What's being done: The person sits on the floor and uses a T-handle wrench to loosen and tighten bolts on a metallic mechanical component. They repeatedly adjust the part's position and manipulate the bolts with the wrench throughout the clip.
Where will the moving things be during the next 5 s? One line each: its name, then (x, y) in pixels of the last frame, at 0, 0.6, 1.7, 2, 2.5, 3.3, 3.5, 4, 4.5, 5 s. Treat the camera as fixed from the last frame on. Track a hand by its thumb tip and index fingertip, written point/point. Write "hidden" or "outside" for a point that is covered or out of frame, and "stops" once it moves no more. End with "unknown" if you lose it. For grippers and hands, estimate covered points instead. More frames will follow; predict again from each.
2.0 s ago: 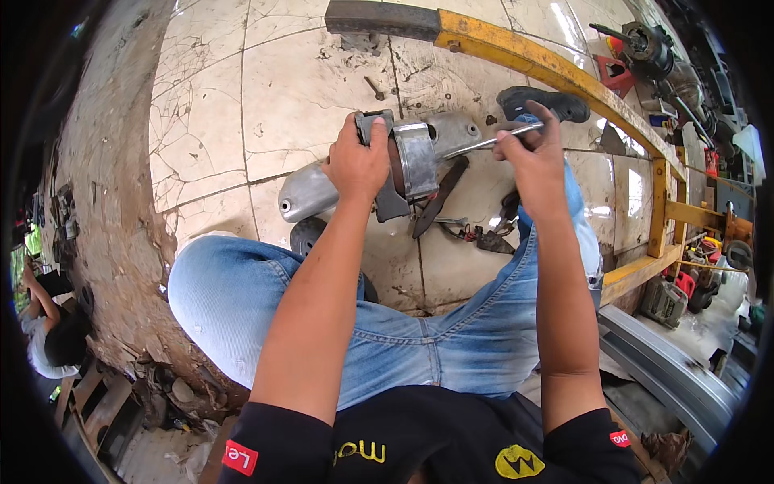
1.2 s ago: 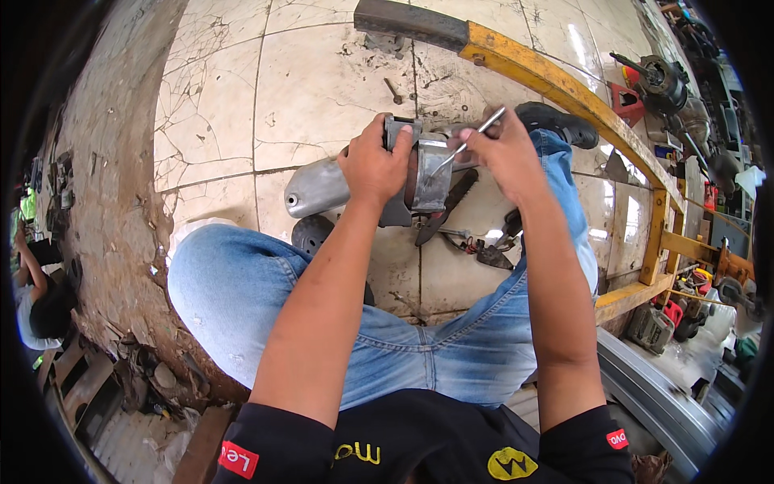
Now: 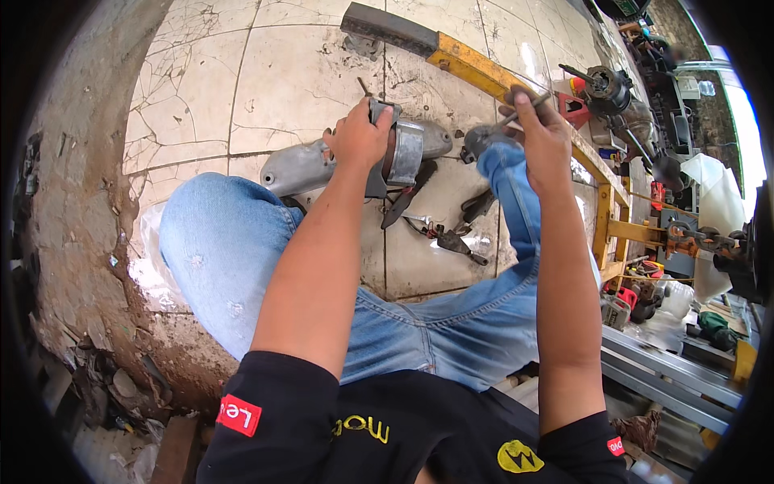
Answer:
silver metal engine mount with dark bracket: (397, 154) (401, 154) (387, 165) (383, 164) (385, 162) stops
slim steel rod tool: (520, 113) (503, 128) (444, 128) (429, 116) (453, 98) (456, 116) (470, 124) (452, 128) (487, 127) (452, 127)
left hand: (388, 111)/(364, 104) (391, 111)/(367, 101) (379, 121)/(358, 112) (376, 120)/(358, 112) (376, 121)/(358, 112) (374, 119)/(356, 111) stops
right hand: (520, 94)/(511, 88) (499, 119)/(494, 106) (429, 131)/(428, 131) (417, 127)/(416, 130) (437, 98)/(435, 102) (439, 114)/(437, 119) (451, 124)/(452, 126) (443, 122)/(440, 124) (463, 120)/(459, 123) (443, 124)/(437, 126)

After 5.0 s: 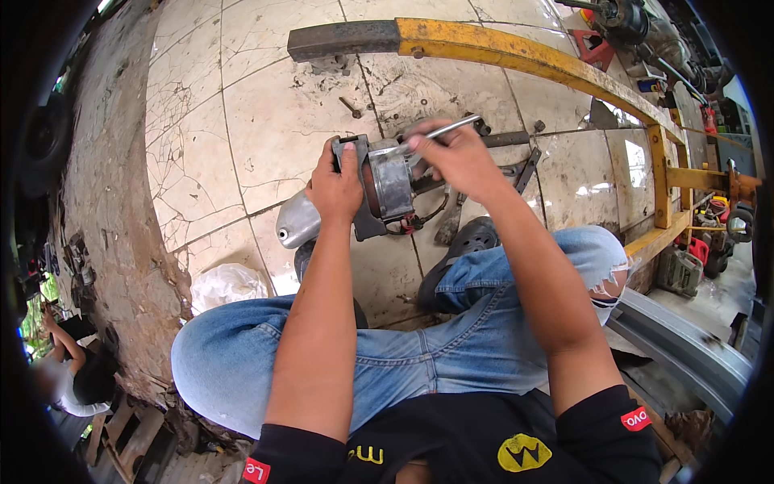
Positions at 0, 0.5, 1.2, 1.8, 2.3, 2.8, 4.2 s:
silver metal engine mount with dark bracket: (381, 183) (381, 183) (381, 183) (379, 185) (375, 187) (372, 188) (362, 186)
slim steel rod tool: (435, 133) (472, 120) (484, 118) (429, 135) (456, 104) (419, 143) (422, 126)
left hand: (350, 145)/(337, 139) (349, 145)/(335, 140) (349, 144)/(336, 139) (347, 144)/(335, 138) (346, 146)/(334, 139) (341, 147)/(329, 139) (329, 146)/(336, 143)
right hand: (421, 135)/(420, 136) (444, 123)/(444, 123) (455, 121)/(455, 123) (419, 143)/(418, 142) (436, 117)/(435, 117) (415, 153)/(416, 155) (412, 138)/(413, 137)

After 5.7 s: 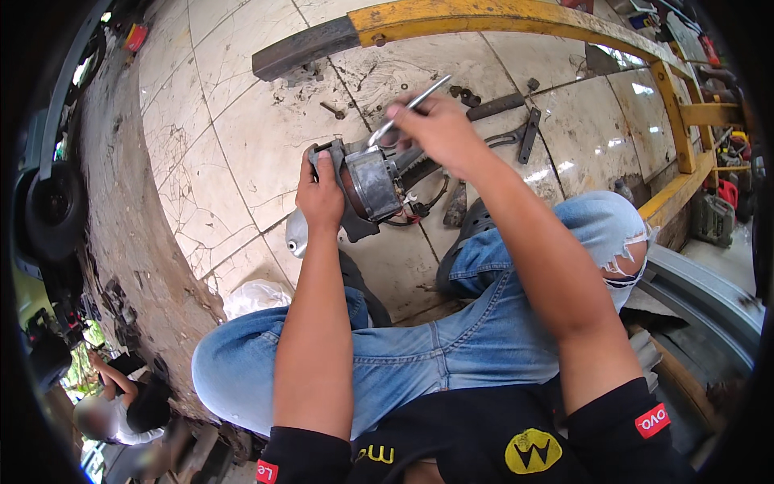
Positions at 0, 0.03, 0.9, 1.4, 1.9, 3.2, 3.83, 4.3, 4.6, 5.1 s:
silver metal engine mount with dark bracket: (364, 188) (365, 188) (370, 179) stops
slim steel rod tool: (409, 108) (399, 118) (357, 133) (401, 137) (445, 183) (429, 229) stops
dark-handled metal scraper: (457, 203) (457, 203) (457, 203) (457, 203) (457, 203) (440, 190) (382, 222) (306, 253) (290, 253) (326, 228)
left hand: (323, 153)/(317, 146) (324, 153)/(317, 146) (329, 147)/(320, 143) (329, 149)/(318, 145) (331, 152)/(320, 148) (337, 154)/(323, 150) (339, 145)/(326, 142) (339, 143)/(326, 141) (339, 144)/(324, 141) (334, 146)/(323, 144)
right hand: (394, 111)/(392, 115) (387, 123)/(386, 127) (424, 99)/(425, 100) (457, 104)/(465, 122) (465, 177)/(476, 178) (458, 165)/(469, 144) (508, 166)/(501, 153) (450, 195)/(420, 161) (442, 195)/(405, 170) (401, 180)/(407, 154)

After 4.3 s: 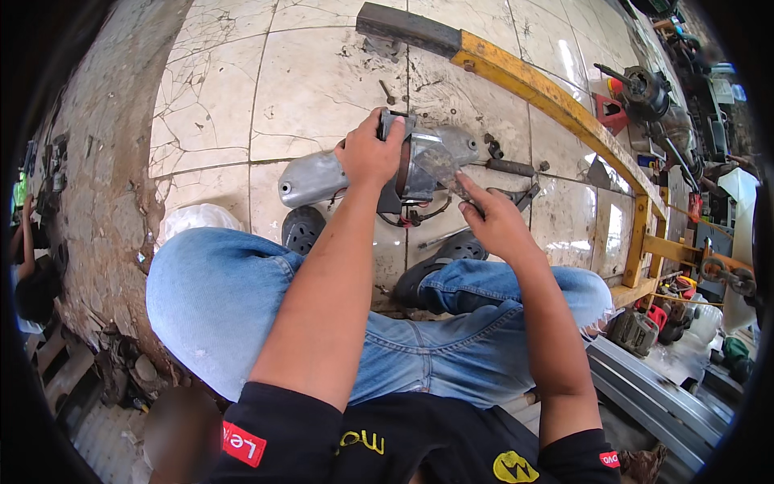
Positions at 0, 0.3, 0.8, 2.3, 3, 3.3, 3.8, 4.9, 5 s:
dark-handled metal scraper: (455, 181) (449, 174) (470, 184) (446, 186) stops
right hand: (472, 213)/(463, 174) (468, 210)/(449, 174) (442, 180)/(452, 163) (421, 163)/(436, 164) (420, 164)/(435, 171) (422, 161)/(440, 165) stops

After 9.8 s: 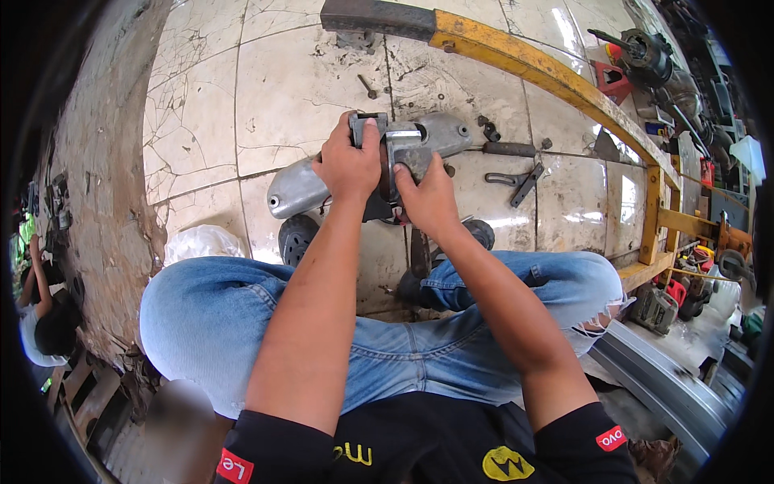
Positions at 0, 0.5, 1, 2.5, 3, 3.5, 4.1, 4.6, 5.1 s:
dark-handled metal scraper: (418, 204) (425, 201) (424, 202) (432, 200) (429, 194) (429, 195) (427, 197) (432, 194) (437, 186)
right hand: (399, 166)/(419, 163) (404, 164)/(420, 168) (402, 164)/(422, 164) (409, 165)/(422, 158) (407, 163)/(433, 135) stops

